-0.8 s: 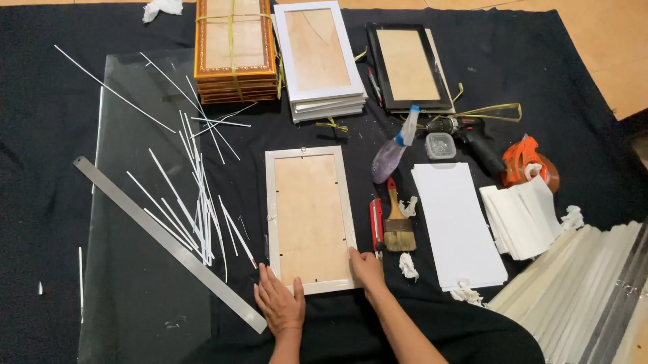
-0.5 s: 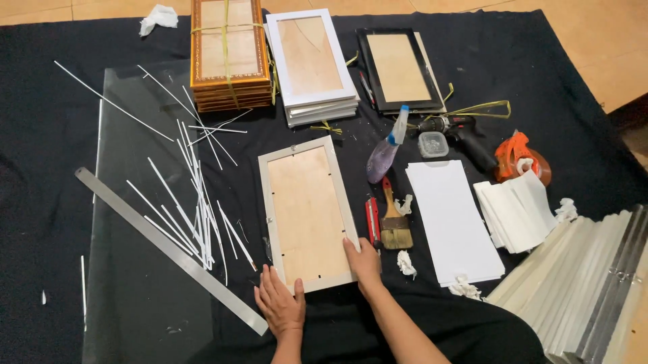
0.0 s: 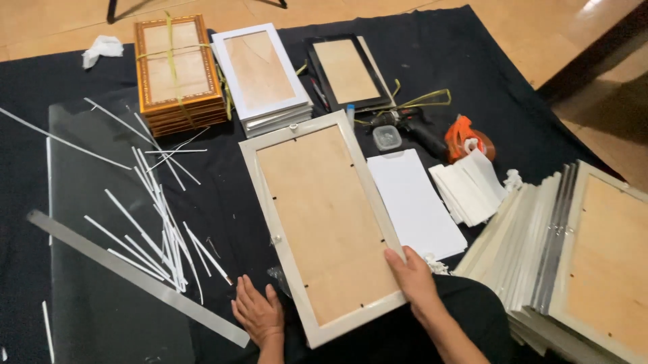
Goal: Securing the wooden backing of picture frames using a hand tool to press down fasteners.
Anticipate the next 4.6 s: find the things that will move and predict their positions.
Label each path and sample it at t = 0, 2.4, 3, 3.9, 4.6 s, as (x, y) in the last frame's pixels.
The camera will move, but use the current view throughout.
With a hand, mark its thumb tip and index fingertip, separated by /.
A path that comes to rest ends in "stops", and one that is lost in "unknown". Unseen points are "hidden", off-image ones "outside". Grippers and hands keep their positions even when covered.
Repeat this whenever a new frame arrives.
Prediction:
white picture frame with wooden backing: (259, 69) (259, 69) (259, 69) (269, 86) (289, 119)
left hand: (266, 286)/(243, 277) (216, 290)/(214, 281) (222, 270)/(231, 272) (217, 258)/(222, 260) (226, 253)/(230, 250)

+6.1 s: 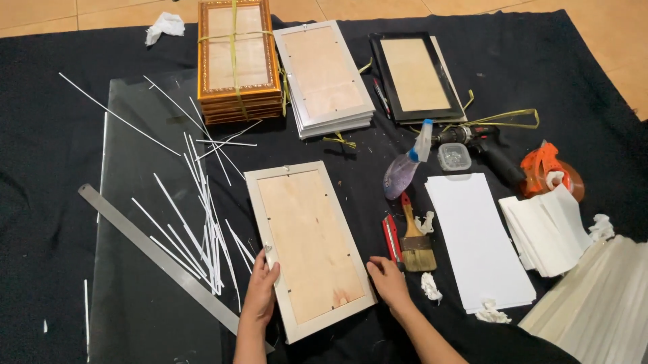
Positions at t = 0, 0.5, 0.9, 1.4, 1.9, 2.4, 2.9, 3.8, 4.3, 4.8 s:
white picture frame with wooden backing: (309, 249) (325, 244) (327, 245) (325, 238) stops
red utility knife: (392, 239) (392, 239) (390, 237) (392, 245) (371, 256) (332, 282) (327, 309) (362, 283) (360, 218) (350, 196)
left hand: (278, 262)/(272, 245) (293, 267)/(289, 250) (289, 271)/(284, 252) (274, 259)/(281, 253) (294, 267)/(296, 256) (298, 269)/(293, 251) (303, 272)/(296, 276) (297, 265)/(289, 259) (313, 286)/(294, 248) unknown
right hand: (370, 263)/(371, 258) (371, 262)/(376, 255) (390, 256)/(398, 239) (392, 245)/(393, 239) (367, 259)/(370, 255) (337, 295)/(341, 282) (333, 292)/(313, 289) (362, 256)/(354, 272) (354, 204)/(355, 186) (346, 191)/(348, 173)

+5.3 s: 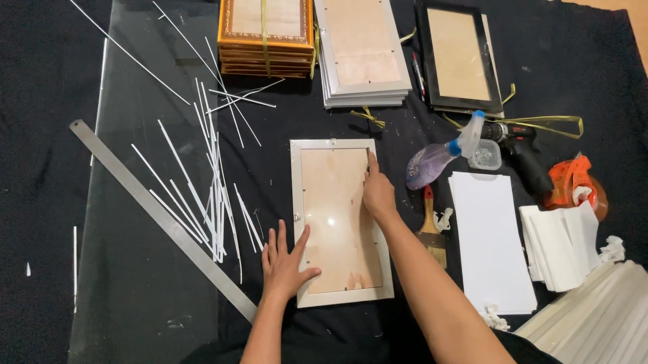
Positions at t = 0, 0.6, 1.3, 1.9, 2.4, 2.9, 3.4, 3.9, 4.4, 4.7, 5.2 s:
red utility knife: (371, 178) (370, 176) (373, 178) (369, 174) (372, 180) (368, 173) (373, 190) (377, 189) (367, 170) (366, 170) (371, 189)
left hand: (317, 272)/(307, 226) (317, 272)/(307, 227) (317, 271)/(306, 227) (318, 270)/(307, 227) (318, 271)/(307, 228) (346, 318)/(350, 256) (343, 302)/(349, 254) stops
right hand: (368, 173)/(373, 153) (367, 178)/(372, 153) (373, 181)/(377, 160) (370, 179)/(371, 153) (372, 183)/(376, 161) (368, 175)/(369, 152) (371, 189)/(374, 167) (375, 196)/(379, 174) (366, 168)/(370, 148) (368, 173)/(369, 150) (372, 193)/(374, 171)

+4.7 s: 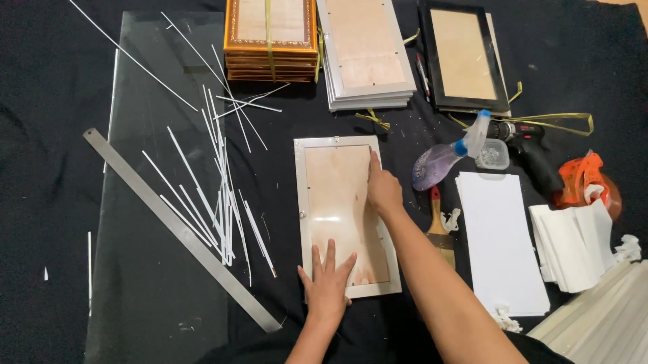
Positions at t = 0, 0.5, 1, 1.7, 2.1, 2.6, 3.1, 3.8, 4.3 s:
red utility knife: (373, 172) (378, 190) (383, 198) (378, 206) (383, 235) (384, 255) (385, 245) (371, 188) (373, 206)
right hand: (375, 175)/(375, 151) (379, 194)/(380, 173) (380, 204)/(386, 183) (378, 212)/(380, 189) (380, 248)/(383, 218) (386, 271)/(386, 240) (385, 251)/(386, 230) (370, 195)/(374, 173) (373, 213)/(375, 191)

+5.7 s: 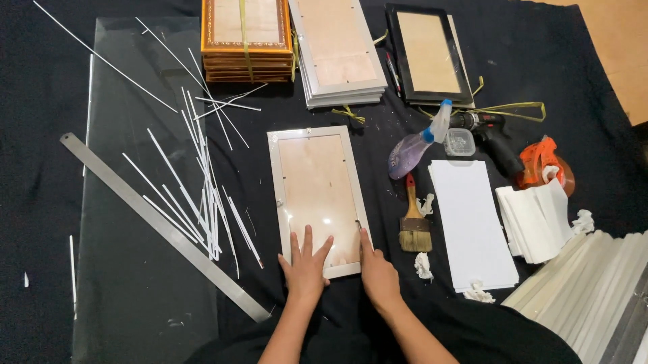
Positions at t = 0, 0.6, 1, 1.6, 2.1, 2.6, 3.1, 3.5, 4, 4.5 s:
red utility knife: (362, 240) (363, 243) (368, 263) (366, 245) (363, 243) (373, 276) (356, 274) (342, 275) (345, 265) (344, 263)
left hand: (325, 284)/(330, 238) (325, 284)/(330, 238) (326, 285)/(329, 239) (324, 284)/(329, 238) (326, 284)/(330, 238) (326, 285)/(330, 238) (315, 267)/(317, 233) (298, 257)/(279, 243) (301, 261)/(280, 243) (301, 261)/(280, 241)
right hand: (366, 261)/(364, 231) (368, 267)/(364, 234) (372, 286)/(367, 253) (364, 255)/(366, 231) (365, 263)/(364, 235) (371, 285)/(370, 262) (356, 287)/(348, 260) (328, 281)/(314, 269) (324, 276)/(318, 270) (324, 276)/(317, 270)

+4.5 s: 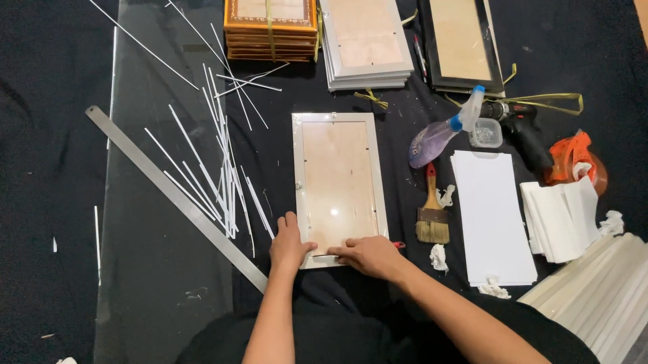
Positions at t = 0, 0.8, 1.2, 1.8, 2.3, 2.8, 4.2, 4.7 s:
red utility knife: (359, 250) (360, 256) (377, 256) (360, 257) (401, 259) (389, 258) (433, 261) (441, 256)
left hand: (316, 245)/(295, 224) (313, 246)/(294, 223) (312, 246)/(295, 223) (313, 246)/(295, 224) (312, 246)/(295, 225) (312, 246)/(296, 225) (347, 256)/(319, 210) (344, 256)/(318, 209)
right hand: (338, 261)/(332, 255) (340, 266)/(333, 257) (356, 266)/(348, 258) (337, 266)/(331, 259) (378, 267)/(370, 258) (368, 267)/(360, 258) (400, 269)/(391, 259) (407, 264)/(397, 252)

